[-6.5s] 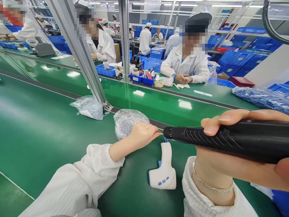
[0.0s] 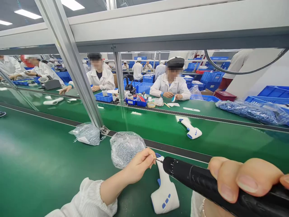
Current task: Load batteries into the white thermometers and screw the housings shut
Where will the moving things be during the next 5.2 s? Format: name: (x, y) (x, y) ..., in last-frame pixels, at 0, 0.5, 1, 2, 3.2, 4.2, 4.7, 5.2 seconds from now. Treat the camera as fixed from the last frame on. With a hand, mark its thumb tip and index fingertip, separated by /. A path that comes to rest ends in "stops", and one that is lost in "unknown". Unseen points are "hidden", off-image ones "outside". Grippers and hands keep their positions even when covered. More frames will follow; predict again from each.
black electric screwdriver: hidden hidden (232, 162) (186, 142) (191, 140) (173, 136) (168, 136) (168, 139)
white thermometer with blue buttons: (165, 189) (165, 189) (167, 185) (165, 172) (166, 174) (170, 183) (171, 180) (171, 178)
left hand: (154, 154)/(154, 161) (154, 156)/(155, 162) (172, 192)/(170, 177) (176, 200)/(179, 194) (175, 207)/(180, 196) outside/(185, 203) outside/(187, 201) (184, 203)/(184, 194)

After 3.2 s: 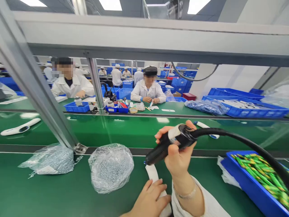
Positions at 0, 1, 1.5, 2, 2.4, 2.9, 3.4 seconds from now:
black electric screwdriver: (171, 143) (156, 142) (151, 143) (152, 145) (150, 146) (151, 142) (154, 141)
white thermometer with blue buttons: (155, 180) (154, 188) (153, 184) (154, 181) (153, 179) (154, 181) (147, 182)
left hand: (167, 214)/(170, 199) outside/(175, 204) outside/(176, 203) (174, 205)/(173, 194) (174, 202)/(172, 188) (175, 210)/(177, 204) outside/(178, 207)
right hand: (171, 143)/(186, 125) (151, 142)/(163, 123) (148, 142)/(156, 125) (149, 141)/(158, 124) (146, 143)/(156, 126) (145, 140)/(154, 123) (151, 139)/(151, 126)

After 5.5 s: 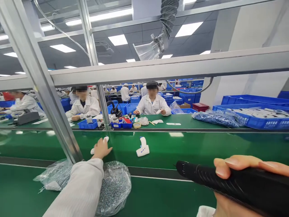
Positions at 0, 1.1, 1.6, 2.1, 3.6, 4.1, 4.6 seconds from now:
white thermometer with blue buttons: (100, 145) (153, 206) (153, 206) (153, 206) (153, 206) (160, 212) (166, 216)
left hand: (122, 145)/(117, 138) (113, 188)/(116, 187) (115, 184)/(117, 188) (124, 179)/(127, 182) (154, 177)/(151, 175) unknown

